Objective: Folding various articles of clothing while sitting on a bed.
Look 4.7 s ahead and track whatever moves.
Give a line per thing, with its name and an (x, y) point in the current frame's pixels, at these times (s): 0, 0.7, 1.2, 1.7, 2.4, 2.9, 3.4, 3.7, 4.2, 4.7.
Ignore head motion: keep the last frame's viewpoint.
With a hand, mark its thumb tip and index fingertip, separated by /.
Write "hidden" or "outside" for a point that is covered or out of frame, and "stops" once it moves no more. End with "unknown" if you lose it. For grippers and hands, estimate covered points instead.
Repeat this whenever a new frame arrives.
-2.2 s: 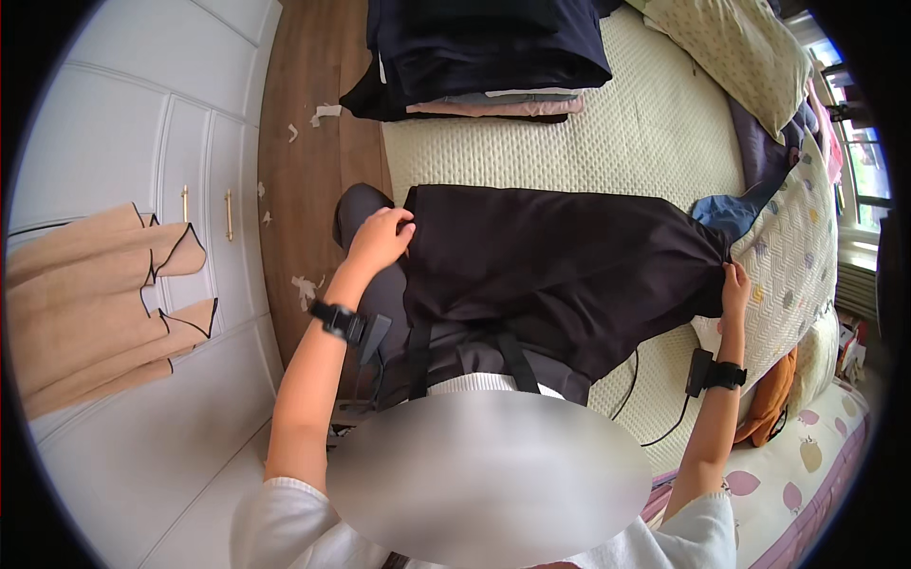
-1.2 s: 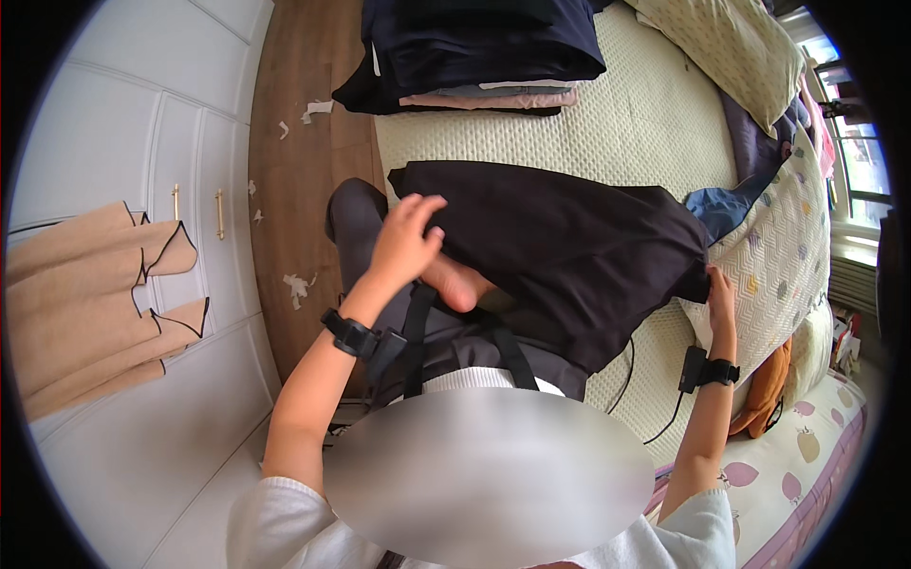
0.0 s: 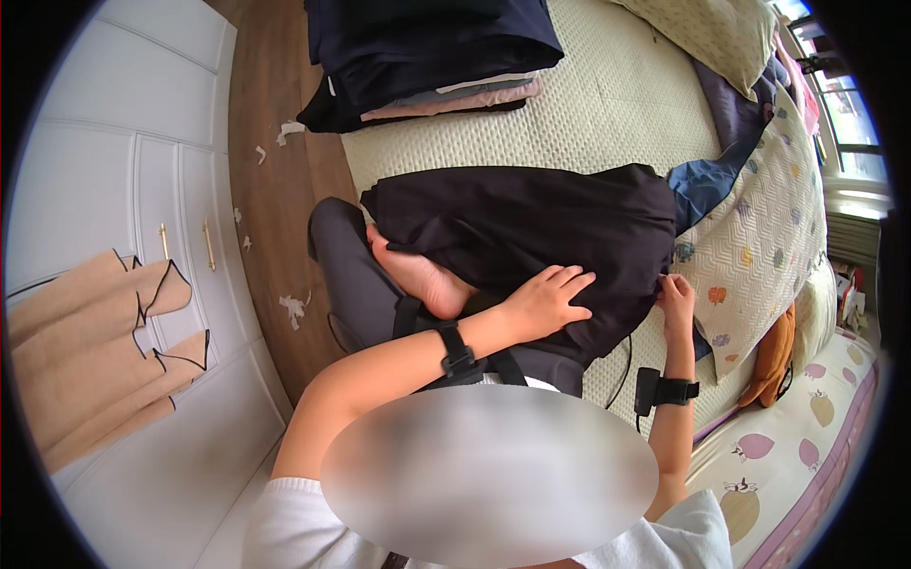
black ribbed top: (541, 239) (489, 245) (486, 234) (425, 141) (413, 52) outside (414, 22) (409, 21) (430, 56) (455, 78)
left hand: (571, 329)/(594, 312) (311, 246)/(302, 230) (398, 222)/(402, 198) (252, 127)/(249, 104) unknown
right hand: (665, 274)/(661, 277) (630, 267)/(645, 237) (533, 222)/(534, 173) (605, 22)/(605, 7) unknown

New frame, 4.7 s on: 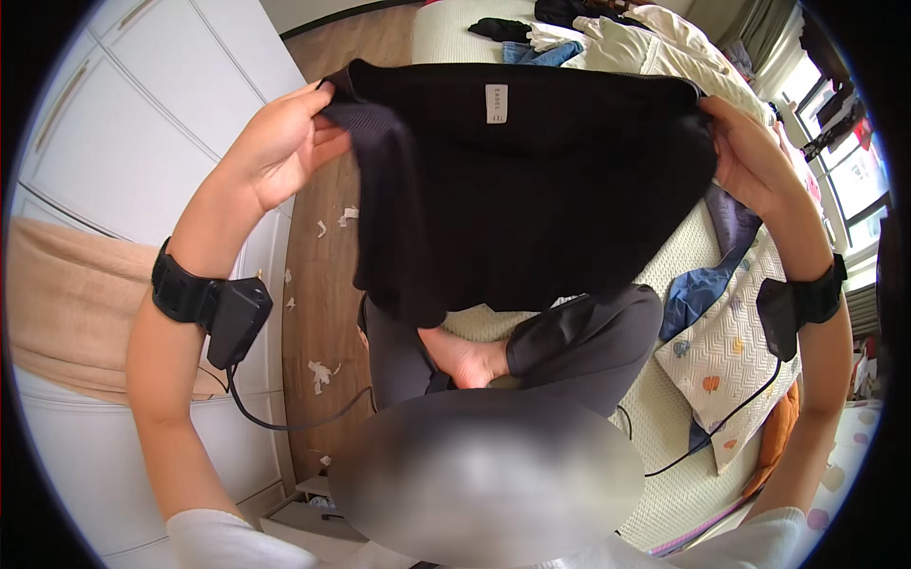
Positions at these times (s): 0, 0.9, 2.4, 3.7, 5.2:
black ribbed top: (512, 199) (518, 193) (495, 258) (484, 227) (486, 332)
left hand: (329, 87)/(356, 93) (378, 99)/(364, 77) (453, 122)/(438, 105) outside (431, 303)/(412, 292)
right hand: (695, 97)/(696, 110) (672, 99)/(675, 52) (566, 89)/(569, 65) (216, 116)/(237, 26) (553, 307)/(563, 297)

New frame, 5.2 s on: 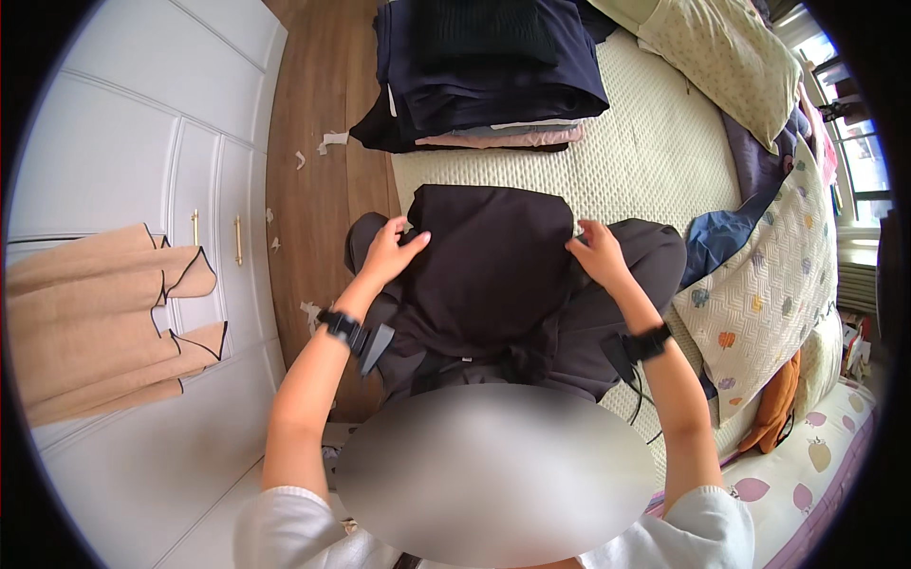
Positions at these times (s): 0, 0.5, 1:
black ribbed top: (491, 270) (491, 269) (511, 181)
left hand: (427, 238)/(405, 225) (453, 230)/(447, 232) (409, 183)/(418, 165)
right hand: (567, 243)/(578, 230) (541, 227)/(537, 228) (596, 190)/(593, 162)

